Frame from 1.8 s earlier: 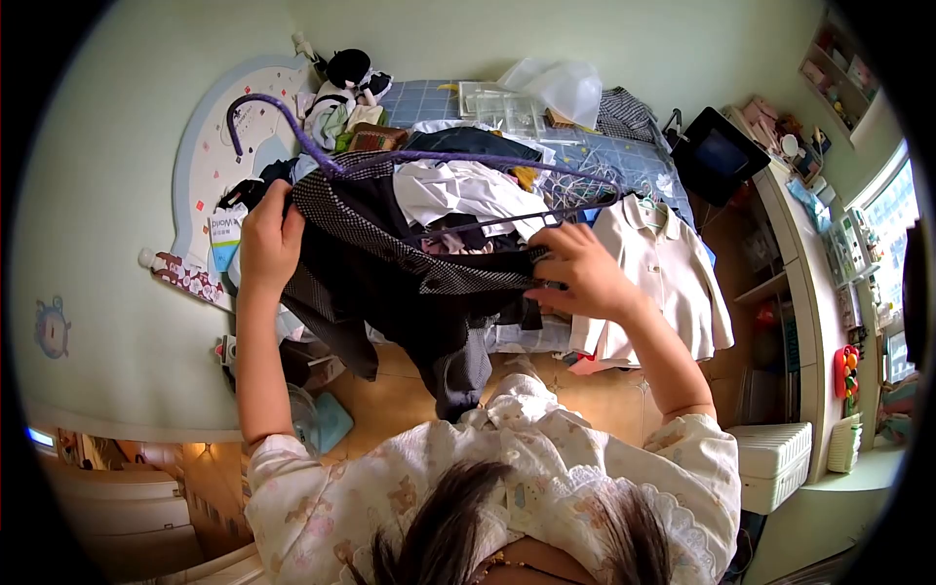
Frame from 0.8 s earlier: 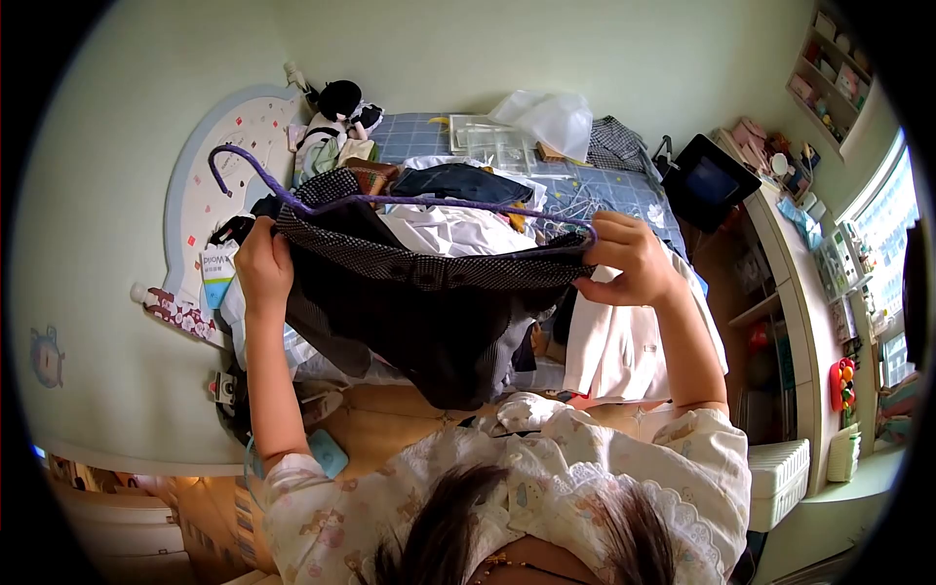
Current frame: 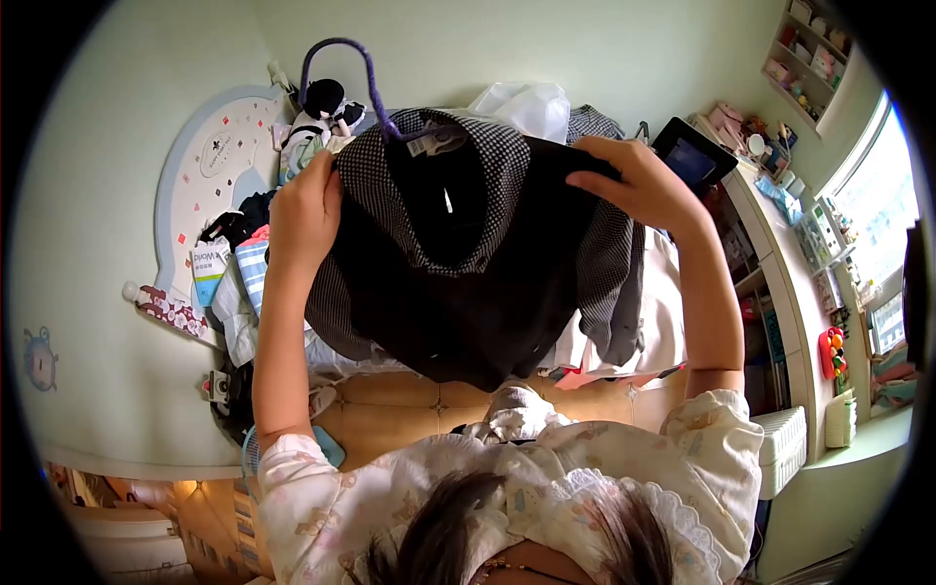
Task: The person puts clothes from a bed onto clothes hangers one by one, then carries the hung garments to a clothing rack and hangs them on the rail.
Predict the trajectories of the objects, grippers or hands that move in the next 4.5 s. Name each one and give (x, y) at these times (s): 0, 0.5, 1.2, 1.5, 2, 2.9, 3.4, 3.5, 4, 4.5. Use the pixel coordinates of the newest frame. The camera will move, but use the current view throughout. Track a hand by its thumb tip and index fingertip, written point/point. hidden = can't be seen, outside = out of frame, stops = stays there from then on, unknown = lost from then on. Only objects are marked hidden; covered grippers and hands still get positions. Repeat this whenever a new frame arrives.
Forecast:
black top with checked collar and sleeves: (465, 285) (508, 278) (688, 323) (696, 343) (718, 371) (682, 424) (686, 338) (680, 306) (623, 279) (629, 280)
purple hanger: (402, 137) (537, 114) (751, 206) (770, 224) (780, 273) (764, 385) (743, 259) (716, 225) (633, 199) hidden
left hand: (336, 171)/(332, 157) (422, 151)/(412, 149) (692, 211)/(662, 188) (784, 280)/(763, 257) (765, 290)/(761, 281) (661, 415)/(679, 401) (672, 277)/(687, 270) (662, 238)/(671, 233) (609, 249)/(606, 227) (526, 278)/(515, 254)
right hand: (573, 177)/(571, 150) (664, 183)/(667, 178) (811, 293)/(815, 293) (831, 315)/(831, 312) (844, 331)/(834, 334) (801, 414)/(805, 407) (782, 273)/(781, 265) (753, 237)/(752, 231) (649, 240)/(652, 228) (575, 267)/(571, 267)

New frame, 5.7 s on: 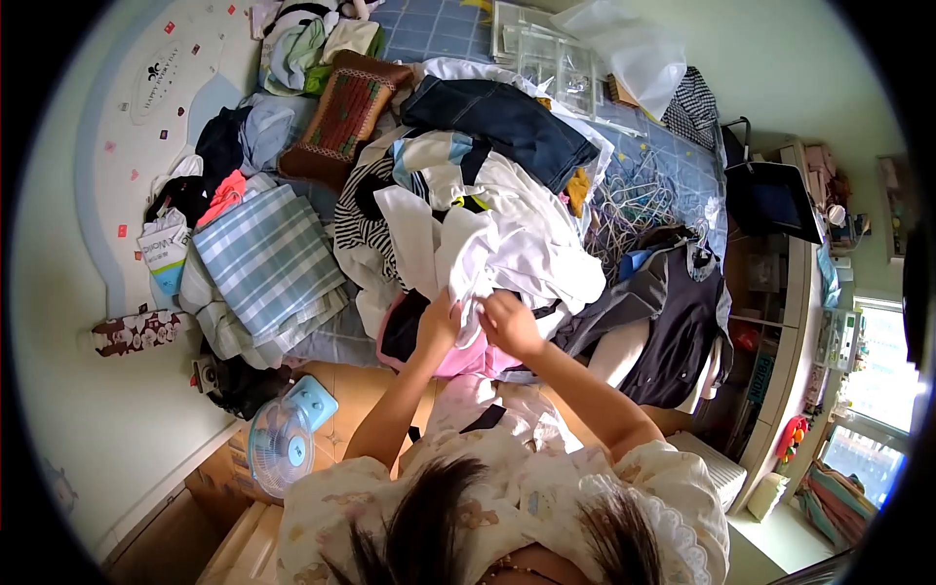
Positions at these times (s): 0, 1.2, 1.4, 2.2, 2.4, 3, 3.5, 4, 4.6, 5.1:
white collared shirt: (490, 256) (751, 285) (764, 330) (752, 439) (590, 297) (491, 282) (485, 277) stops
purple hanger: hidden hidden hidden hidden hidden hidden (606, 217) (622, 223) (587, 193) (591, 181)
right hand: (481, 314)/(474, 301) (869, 400)/(874, 318) (861, 387)/(859, 350) unknown

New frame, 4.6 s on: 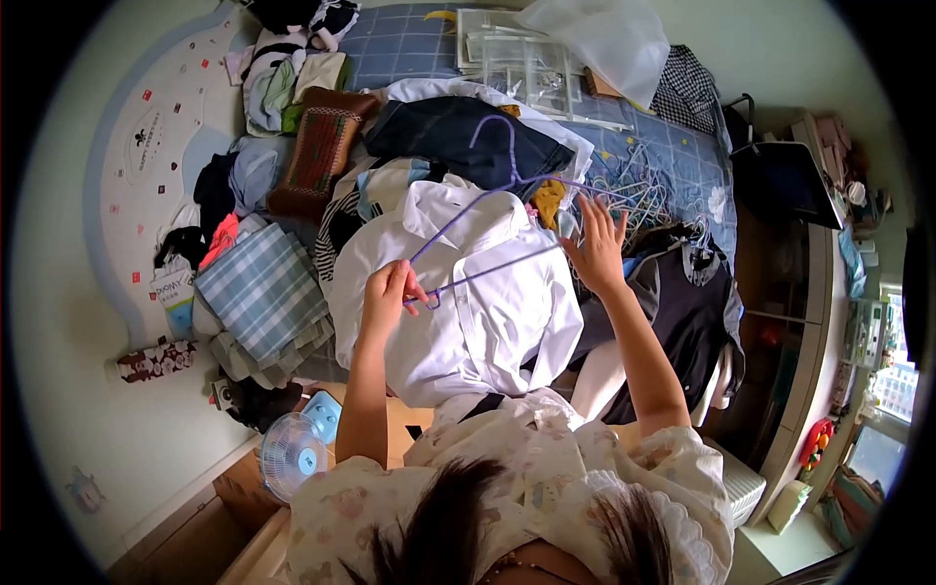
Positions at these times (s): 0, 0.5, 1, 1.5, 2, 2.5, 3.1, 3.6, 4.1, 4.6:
white collared shirt: (461, 300) (461, 300) (464, 293) (464, 299) (473, 343) (474, 365) (492, 389) (481, 450) (535, 557) (556, 568)
purple hanger: (509, 219) (525, 201) (537, 191) (511, 223) (503, 306) (554, 419) (530, 451) (519, 536) outside outside
left hand: (404, 261)/(414, 283) (417, 200)/(416, 221) (408, 200)/(399, 201) (417, 210)/(408, 215) (421, 347)/(398, 339) (427, 456)/(422, 459) (383, 495)/(385, 506) (416, 561)/(420, 565) outside outside
right hand: (570, 232)/(583, 201) (622, 223)/(625, 208) (625, 213)/(625, 208) (609, 254)/(608, 246) (579, 301)/(577, 318) (517, 358)/(510, 306) (629, 400)/(635, 386) (640, 482)/(649, 473) outside outside

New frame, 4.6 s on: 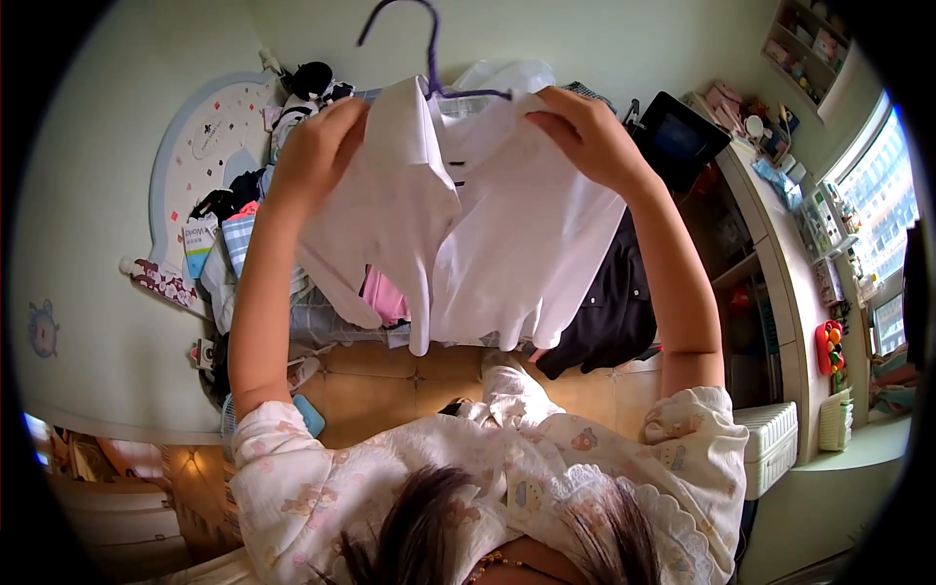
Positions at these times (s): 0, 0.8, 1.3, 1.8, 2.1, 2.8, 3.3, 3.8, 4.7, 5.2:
white collared shirt: (461, 227) (469, 219) (468, 225) (473, 271) (473, 292) (510, 252) (557, 238) (664, 248) (619, 230) (595, 234)
purple hanger: (439, 97) (496, 119) (492, 103) (469, 205) (485, 201) (538, 119) (604, 106) (735, 217) (612, 176) hidden
left hand: (357, 121)/(363, 111) (366, 138)/(358, 137) (360, 141)/(364, 130) (483, 166)/(477, 183) (508, 161)/(519, 161) (453, 138)/(431, 131) (450, 128)/(442, 124) (573, 206)/(576, 191) (582, 213)/(583, 192) (475, 263)/(470, 237)
right hand: (533, 118)/(547, 113) (600, 101)/(597, 96) (587, 141)/(593, 124) (576, 197)/(572, 181) (586, 207)/(591, 191) (632, 176)/(631, 163) (692, 181)/(707, 192) (781, 272)/(793, 283) (623, 209)/(631, 199) (569, 251)/(565, 247)

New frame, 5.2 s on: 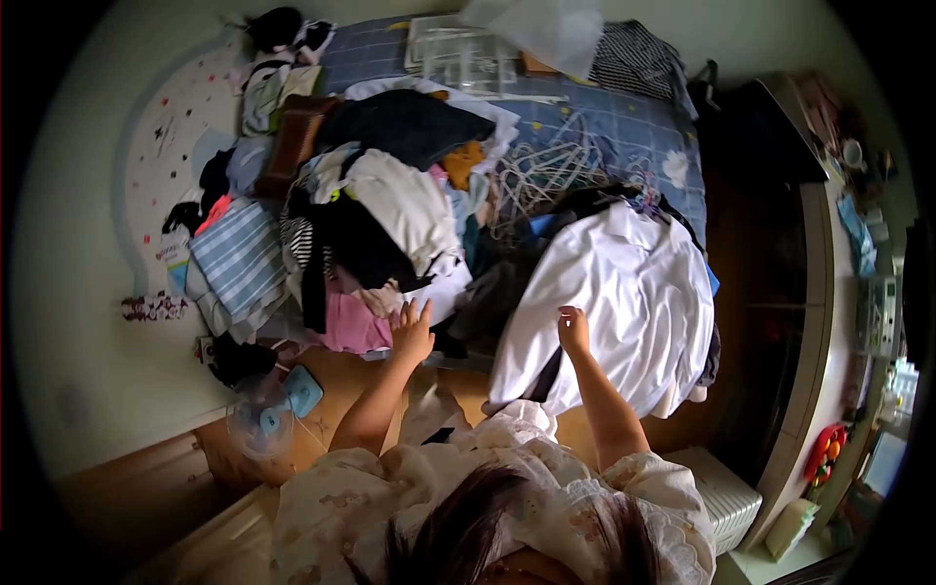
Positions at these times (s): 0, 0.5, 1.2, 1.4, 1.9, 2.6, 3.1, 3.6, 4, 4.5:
cream polo shirt with blue stripes: (395, 197) (373, 182) (340, 235) (350, 241) (325, 243) (360, 245) (331, 255) (299, 256) (224, 249) (149, 286)
left hand: (432, 334)/(428, 300) (332, 302)/(328, 275) (301, 244)/(321, 247) (285, 266)/(296, 270) (317, 330)/(320, 318) (299, 258)/(307, 256) (290, 320)/(289, 306) (234, 263)/(226, 240) (140, 206)/(128, 193) (49, 254)/(42, 239)
right hand: (562, 318)/(560, 309) (390, 221)/(417, 205) (344, 341)/(333, 328) (402, 333)/(400, 320) (325, 279)/(333, 275) (345, 365)/(347, 350) (311, 246)/(298, 249) (307, 144)/(294, 132) (159, 111)/(145, 98) unknown

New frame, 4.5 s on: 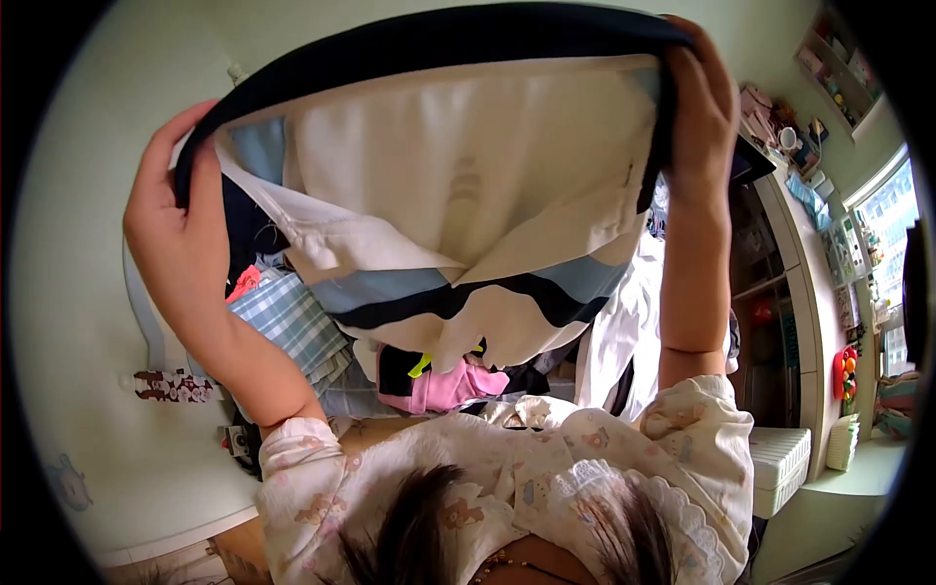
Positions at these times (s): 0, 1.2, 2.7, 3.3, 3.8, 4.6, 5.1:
cream polo shirt with blue stripes: (461, 234) (478, 309) (474, 284) (466, 268) (487, 305) (488, 360) (517, 510)
white hanger: hidden (570, 235) (524, 233) (476, 245) (475, 248) (454, 331) (457, 471)
left hand: (206, 137)/(204, 103) (452, 307)/(423, 294) (427, 237)/(418, 230) (453, 233)/(449, 225) (435, 274)/(422, 285) (394, 375)/(382, 383) (390, 463)/(378, 469)
right hand: (677, 47)/(656, 23) (559, 251)/(563, 243) (581, 239)/(580, 218) (507, 264)/(506, 247) (537, 255)/(574, 225) (567, 262)/(562, 251) (660, 465)/(701, 418)

